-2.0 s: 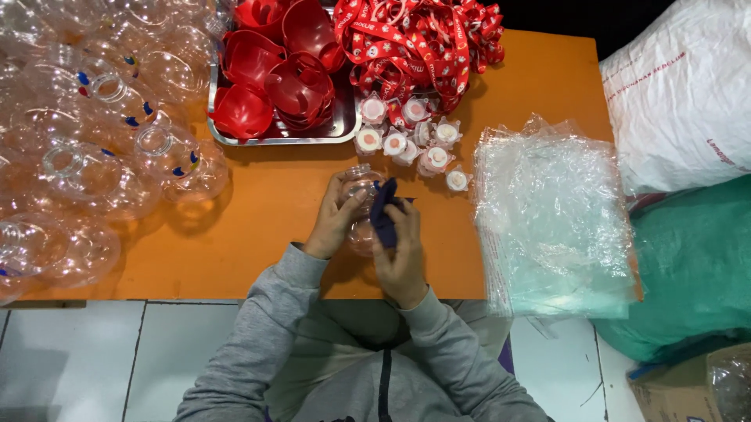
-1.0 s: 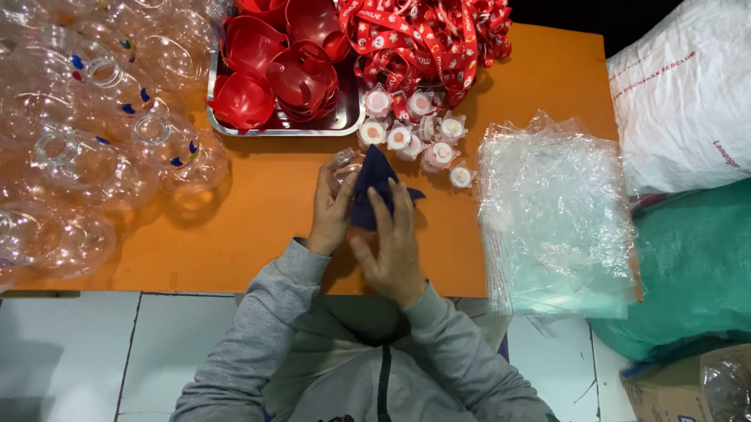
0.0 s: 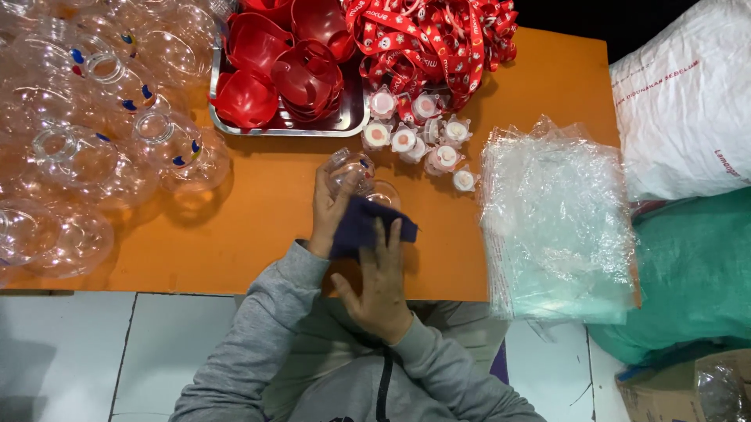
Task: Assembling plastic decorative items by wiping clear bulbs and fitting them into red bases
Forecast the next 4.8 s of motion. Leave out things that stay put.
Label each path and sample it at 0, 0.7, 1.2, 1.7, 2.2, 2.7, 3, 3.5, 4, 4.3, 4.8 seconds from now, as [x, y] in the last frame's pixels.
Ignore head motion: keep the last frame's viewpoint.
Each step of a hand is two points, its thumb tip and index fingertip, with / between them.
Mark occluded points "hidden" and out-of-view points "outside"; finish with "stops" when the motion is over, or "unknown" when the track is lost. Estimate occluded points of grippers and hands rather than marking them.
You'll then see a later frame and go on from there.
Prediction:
clear snowman-shaped plastic bulb: [364, 193] [373, 212] [375, 197] [381, 197] [371, 199] [368, 195] [373, 203] [369, 204] [372, 208] [376, 221] [367, 204]
dark blue wiping cloth: [371, 226] [402, 198] [393, 234] [423, 202] [420, 184] [386, 206] [398, 201] [390, 217] [396, 216] [401, 214] [383, 221]
left hand: [356, 174]/[345, 156] [350, 187]/[363, 156] [363, 197]/[343, 156] [370, 210]/[346, 164] [371, 214]/[353, 174] [373, 195]/[352, 171] [389, 219]/[369, 180] [373, 199]/[363, 176] [384, 214]/[375, 183] [388, 224]/[382, 190] [374, 200]/[365, 177]
right hand: [334, 273]/[359, 233] [395, 222]/[383, 202] [412, 224]/[376, 210] [396, 232]/[414, 199] [399, 224]/[418, 191] [370, 238]/[369, 222] [401, 208]/[411, 180] [390, 236]/[381, 223] [382, 229]/[393, 226] [406, 220]/[396, 197] [357, 251]/[372, 229]

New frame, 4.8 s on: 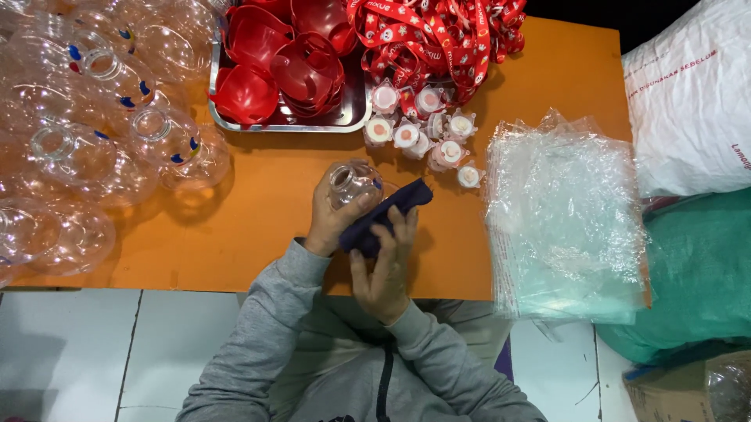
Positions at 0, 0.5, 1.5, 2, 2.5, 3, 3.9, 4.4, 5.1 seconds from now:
clear snowman-shaped plastic bulb: [367, 200] [367, 226] [387, 189] [391, 193] [386, 187] [382, 184] [399, 216] [399, 220] [394, 222]
dark blue wiping cloth: [384, 218] [390, 212] [422, 203] [420, 215] [399, 222] [355, 214] [449, 205] [438, 189] [406, 201]
left hand: [374, 197]/[365, 172] [348, 210]/[376, 190] [396, 230]/[376, 155] [405, 232]/[382, 158] [398, 222]/[370, 155] [368, 200]/[359, 158] [385, 224]/[400, 192] [386, 223]/[397, 194] [384, 225]/[391, 192]
right hand: [357, 248]/[372, 226] [405, 210]/[381, 199] [406, 217]/[410, 195] [414, 215]/[413, 208] [391, 223]/[396, 215] [360, 212]/[355, 203] [443, 200]/[443, 188] [447, 210]/[442, 190] [396, 221]/[394, 203]

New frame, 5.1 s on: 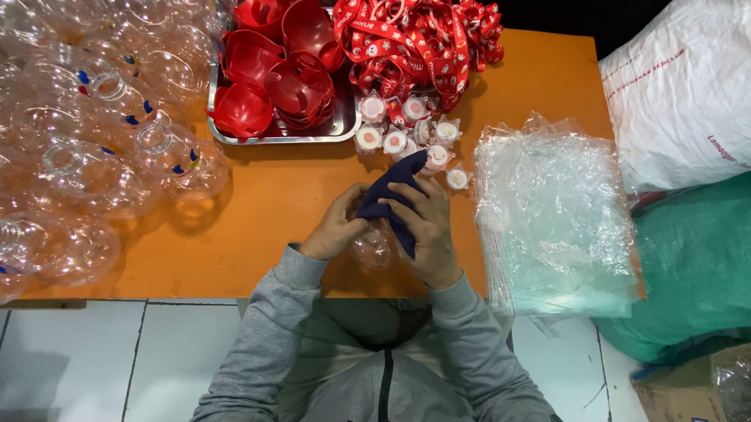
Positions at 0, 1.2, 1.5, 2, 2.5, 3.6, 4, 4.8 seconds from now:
dark blue wiping cloth: [393, 199] [397, 222] [407, 214] [404, 216] [407, 200] [398, 230] [395, 228] [412, 226]
left hand: [376, 226]/[382, 195] [377, 211]/[379, 181] [378, 216]/[383, 195] [367, 203]/[374, 171] [380, 211]/[387, 221] [352, 190]/[379, 206] [363, 199]/[375, 205] [371, 215]/[362, 217]
right hand: [385, 219]/[381, 202] [370, 266]/[387, 217] [417, 227]/[397, 217] [388, 243]/[400, 203] [392, 228]/[395, 193] [398, 249]/[396, 227] [383, 251]/[395, 228] [407, 231]/[403, 215]

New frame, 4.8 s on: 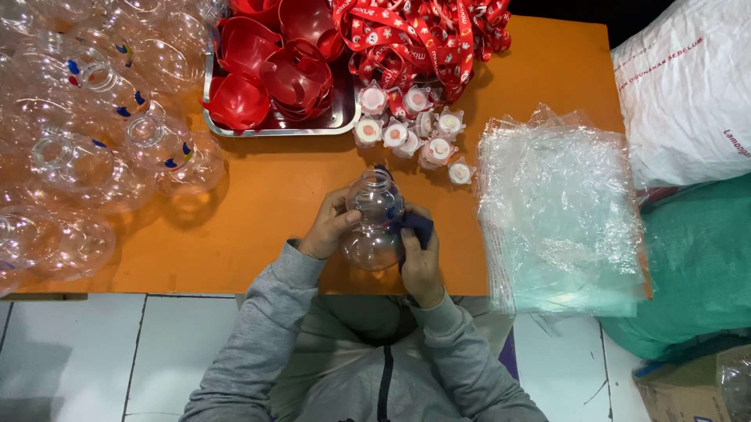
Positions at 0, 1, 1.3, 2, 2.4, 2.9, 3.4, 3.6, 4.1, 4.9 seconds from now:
clear snowman-shaped plastic bulb: [374, 223] [378, 219] [380, 206] [375, 196] [371, 189] [369, 186] [362, 197] [364, 188] [348, 175] [353, 164]
dark blue wiping cloth: [411, 223] [409, 225] [393, 230] [409, 210] [395, 204] [391, 206] [386, 204] [392, 190] [380, 176] [382, 164]
left hand: [367, 212]/[359, 214] [362, 208]/[387, 203] [380, 218]/[384, 185] [386, 212]/[377, 175] [377, 198]/[369, 163] [367, 199]/[363, 165] [354, 202]/[362, 175] [370, 190]/[361, 167] [342, 173]/[348, 144] [359, 175]/[324, 127]
right hand: [406, 228]/[402, 211] [373, 255]/[397, 203] [388, 239]/[383, 224] [388, 228]/[392, 205] [388, 248]/[382, 211] [381, 214]/[397, 179] [390, 180]/[372, 181] [394, 180]/[382, 167] [367, 136]/[343, 147] [386, 126]/[357, 152]

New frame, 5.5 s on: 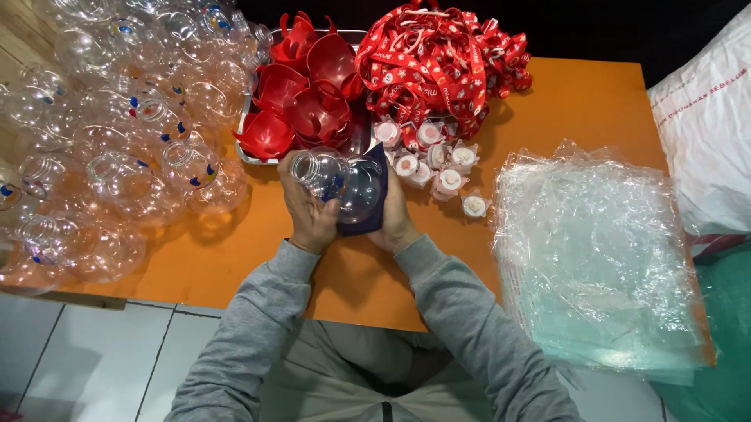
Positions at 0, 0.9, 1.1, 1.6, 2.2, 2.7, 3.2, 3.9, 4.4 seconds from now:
clear snowman-shaped plastic bulb: [340, 184] [337, 176] [341, 178] [356, 189] [362, 203] [367, 213] [362, 210] [334, 184] [347, 187]
dark blue wiping cloth: [367, 193] [360, 182] [366, 179] [377, 175] [368, 182] [384, 185] [375, 189] [372, 177] [387, 180]
left hand: [341, 198]/[306, 149] [326, 186]/[316, 148] [332, 187]/[327, 150] [356, 200]/[353, 158] [355, 203]/[369, 168] [371, 216]/[376, 173] [375, 226]/[372, 180] [355, 196]/[322, 155] [353, 209]/[331, 146]
right hand: [379, 148]/[351, 162] [352, 189]/[362, 158] [360, 186]/[363, 165] [377, 181]/[368, 160] [362, 186]/[359, 173] [375, 174]/[365, 195] [376, 188]/[358, 173] [371, 183]/[366, 166] [395, 172]/[386, 172]

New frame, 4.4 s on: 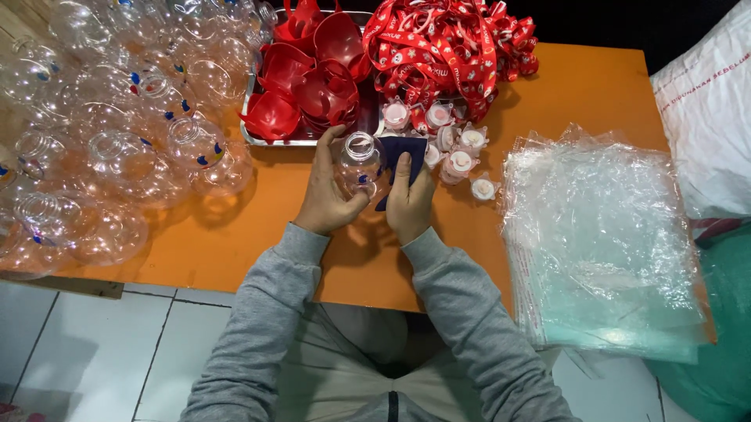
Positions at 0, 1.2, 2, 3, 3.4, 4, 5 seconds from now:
dark blue wiping cloth: [400, 162] [410, 155] [404, 217] [404, 245] [401, 228] [404, 225] [439, 236]
red plastic base: [325, 91] [323, 91] [372, 231] [398, 245] [392, 245] [392, 246] [402, 260]
left hand: [366, 191]/[345, 126] [322, 103]/[320, 109] [331, 229]/[348, 239] [386, 258]/[397, 247] [393, 259]/[401, 257] [390, 259]/[394, 264] [384, 263]/[393, 265]
right hand: [409, 153]/[398, 155] [422, 148]/[405, 162] [396, 217]/[393, 195] [391, 275]/[391, 236] [406, 229]/[401, 207] [408, 232]/[407, 201] [452, 230]/[430, 245]

